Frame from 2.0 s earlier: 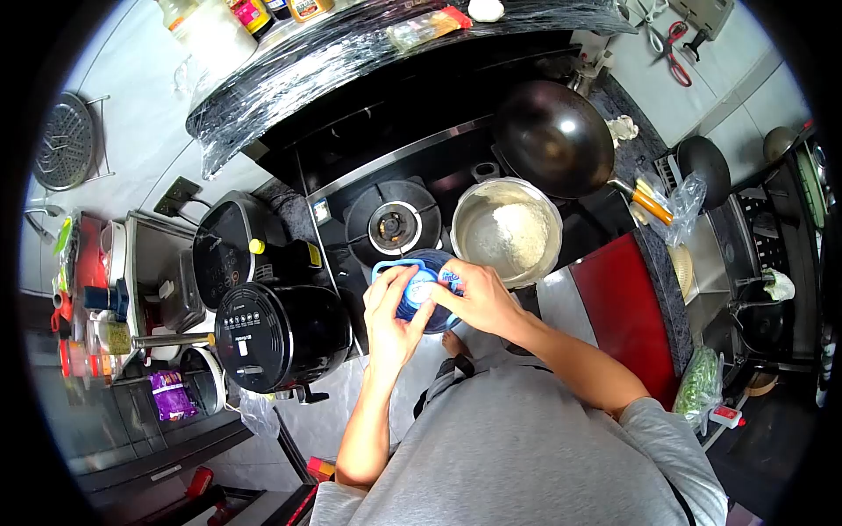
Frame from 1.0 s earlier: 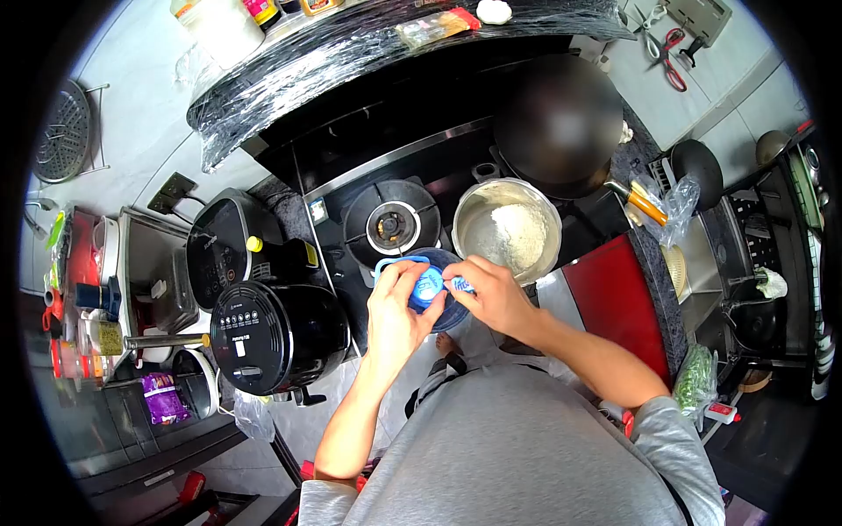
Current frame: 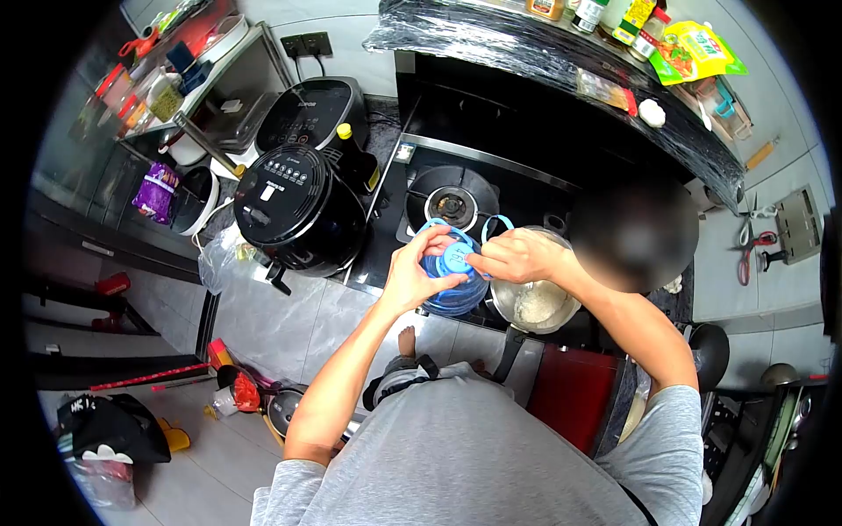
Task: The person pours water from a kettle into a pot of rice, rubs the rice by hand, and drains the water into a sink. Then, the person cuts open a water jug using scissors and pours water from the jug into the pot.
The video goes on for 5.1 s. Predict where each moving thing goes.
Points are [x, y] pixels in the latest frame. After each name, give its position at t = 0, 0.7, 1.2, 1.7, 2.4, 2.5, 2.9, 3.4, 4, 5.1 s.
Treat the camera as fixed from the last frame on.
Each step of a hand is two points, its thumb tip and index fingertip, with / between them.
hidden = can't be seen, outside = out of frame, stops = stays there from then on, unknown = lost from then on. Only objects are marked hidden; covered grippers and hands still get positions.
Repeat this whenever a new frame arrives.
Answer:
large blue water jug: [451, 276] [456, 277] [453, 277] [450, 277] [449, 279] [449, 278] [451, 275] [459, 278] [481, 265] [477, 262]
blue plastic cap seal strip: [495, 225] [495, 212] [498, 222] [498, 211] [487, 218] [489, 217] [495, 181] [485, 274] [469, 280] [464, 280]
right hand: [485, 271]/[473, 256] [485, 258]/[471, 247] [491, 269]/[483, 259] [494, 268]/[475, 253] [491, 269]/[484, 260] [489, 269]/[482, 260] [483, 224]/[470, 211] [458, 286]/[477, 252] [444, 277]/[477, 258] [439, 271]/[474, 255]

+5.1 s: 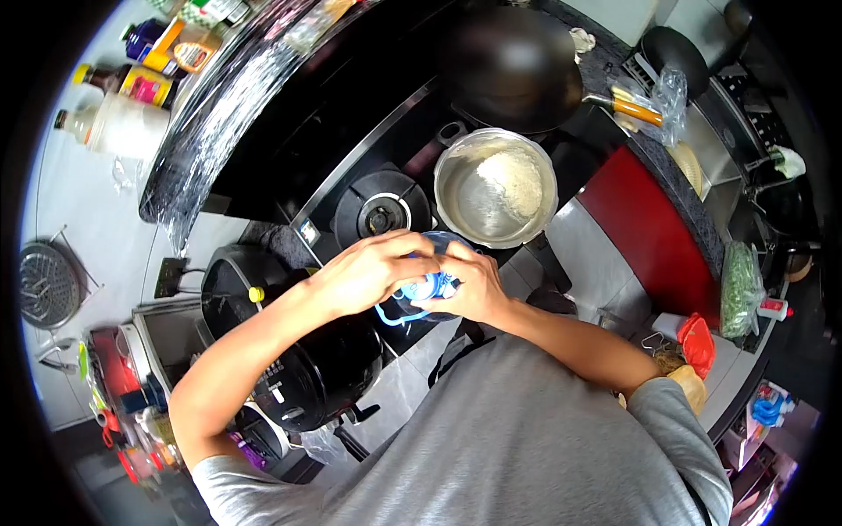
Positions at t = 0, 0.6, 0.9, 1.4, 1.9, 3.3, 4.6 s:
large blue water jug: [429, 274] [424, 277] [418, 279] [422, 277] [430, 278] [566, 272] [401, 303]
blue plastic cap seal strip: [443, 285] [444, 288] [443, 287] [443, 286] [445, 290] [691, 343] hidden
left hand: [417, 285]/[430, 269] [415, 286]/[420, 269] [418, 286]/[417, 271] [408, 293]/[411, 273] [418, 285]/[414, 272] [593, 368]/[590, 357] [426, 282]/[379, 279]
right hand: [420, 304]/[424, 261] [421, 301]/[427, 263] [420, 299]/[430, 268] [421, 300]/[423, 259] [418, 301]/[431, 270] [696, 339]/[690, 342] [422, 281]/[397, 288]

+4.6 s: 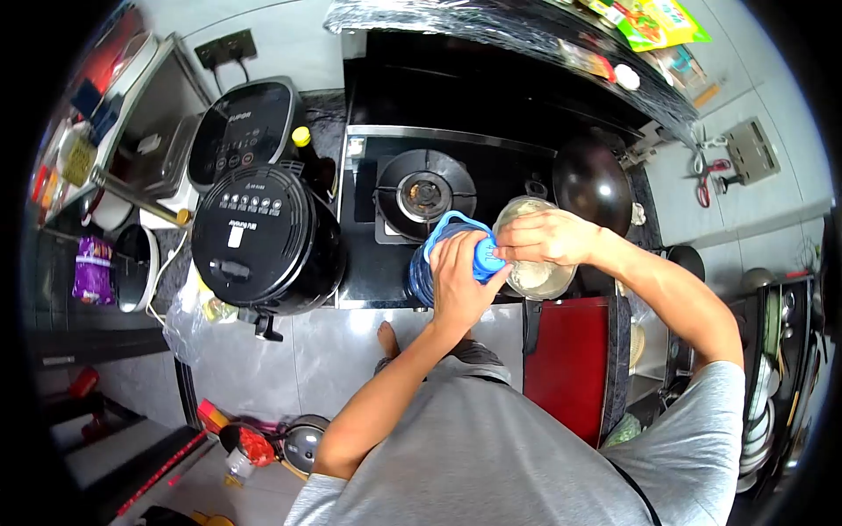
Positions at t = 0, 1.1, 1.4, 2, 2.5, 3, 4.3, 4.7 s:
large blue water jug: [445, 267] [458, 278] stops
left hand: [506, 266]/[482, 233] [495, 251]/[473, 239] stops
right hand: [524, 262]/[499, 251] [510, 253]/[502, 246] [502, 241]/[497, 235] [511, 252]/[498, 249] [505, 251]/[496, 242] [508, 246]/[505, 238] stops

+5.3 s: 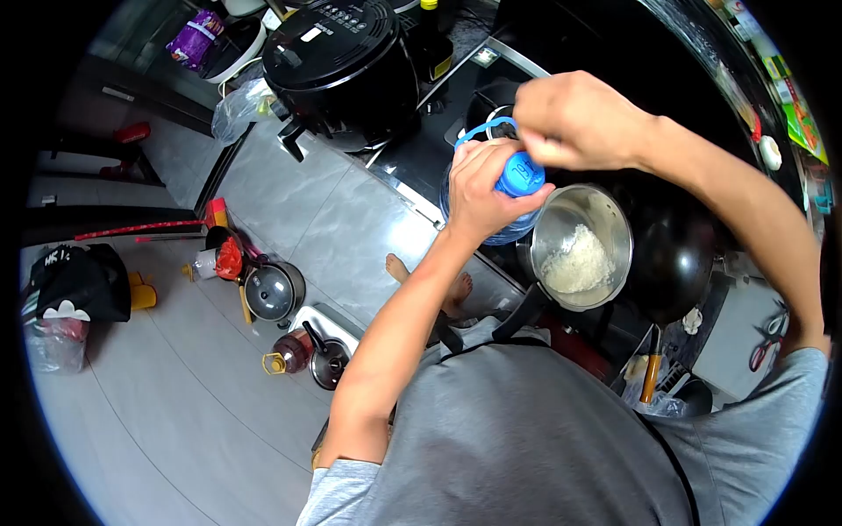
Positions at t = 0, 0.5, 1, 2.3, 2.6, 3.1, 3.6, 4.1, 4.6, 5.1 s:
large blue water jug: [489, 195] [533, 193] [556, 207] [549, 202] [546, 202] [545, 202] [544, 204] [551, 210] [553, 213] [545, 205]
left hand: [544, 189]/[522, 148] [537, 194]/[538, 181] [532, 183]/[527, 175] [539, 191]/[528, 183] [531, 195]/[521, 182] [533, 181]/[518, 174] [531, 185]/[515, 178] [538, 197]/[529, 176] [532, 184]/[529, 179] [525, 182]/[516, 170]
right hand: [534, 143]/[538, 129] [549, 227]/[557, 194] [545, 274]/[550, 251] [506, 193]/[541, 156] [507, 192]/[541, 155] [502, 188]/[539, 152] [500, 192]/[540, 156] [496, 196]/[546, 157] [489, 195]/[539, 155] [497, 196]/[544, 157]

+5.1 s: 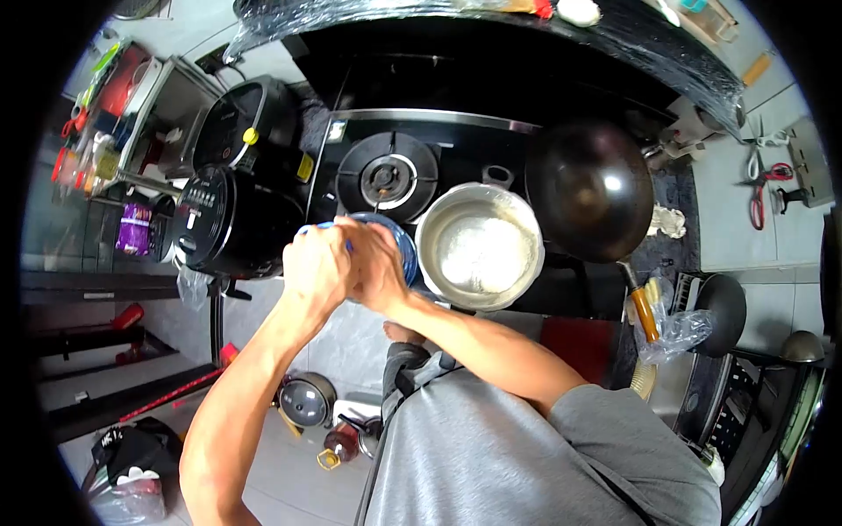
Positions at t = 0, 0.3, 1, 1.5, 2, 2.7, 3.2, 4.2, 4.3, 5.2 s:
large blue water jug: [375, 252] [367, 255] [349, 274] [340, 279] [340, 281] [340, 279] [343, 281] [341, 285] [339, 284] [345, 276]
left hand: [342, 251]/[335, 245] [315, 262]/[306, 261] [365, 257]/[324, 235] [361, 256]/[325, 234] [364, 255]/[325, 234] [364, 256]/[329, 234] [365, 254]/[328, 233] [361, 256]/[328, 237] [359, 255]/[327, 237] [366, 256]/[328, 234]
right hand: [337, 270]/[342, 223] [332, 270]/[338, 227] [347, 258]/[341, 247] [359, 245]/[349, 236] [352, 247]/[345, 232] [339, 258]/[335, 247] [351, 254]/[343, 245] [339, 244]/[345, 231] [335, 255]/[334, 239] [352, 256]/[341, 244]

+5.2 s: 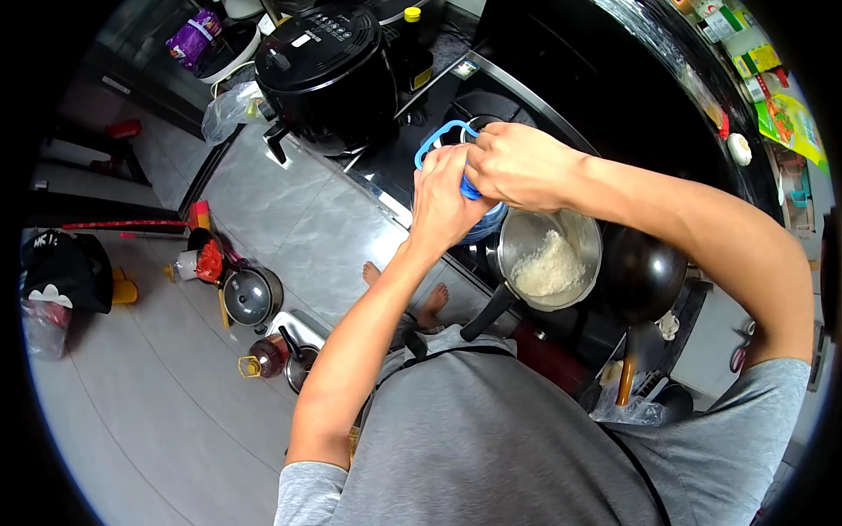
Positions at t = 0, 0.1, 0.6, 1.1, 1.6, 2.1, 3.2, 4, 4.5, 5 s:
large blue water jug: [460, 197] [459, 197] [459, 193] [464, 195] [470, 196] [476, 200] [476, 184] [480, 221] [473, 210] [493, 211]
small round blue cap label: [485, 159] [485, 158] [485, 154] [485, 164] [484, 148] hidden [407, 25] [454, 496] hidden hidden
left hand: [494, 194]/[475, 149] [496, 193]/[478, 149] [497, 193]/[481, 149] [496, 192]/[478, 152] [497, 186]/[480, 146] [498, 190]/[479, 149] [498, 197]/[491, 158] [468, 177]/[478, 154] [451, 160]/[461, 133] [457, 182]/[475, 157]
right hand: [495, 185]/[493, 167] [495, 185]/[498, 169] [494, 163]/[510, 164] [482, 169]/[482, 140] [489, 142]/[487, 136] [480, 147]/[484, 141] [417, 29]/[422, 23] [455, 492]/[457, 492] [399, 482]/[394, 486] [561, 449]/[560, 447]

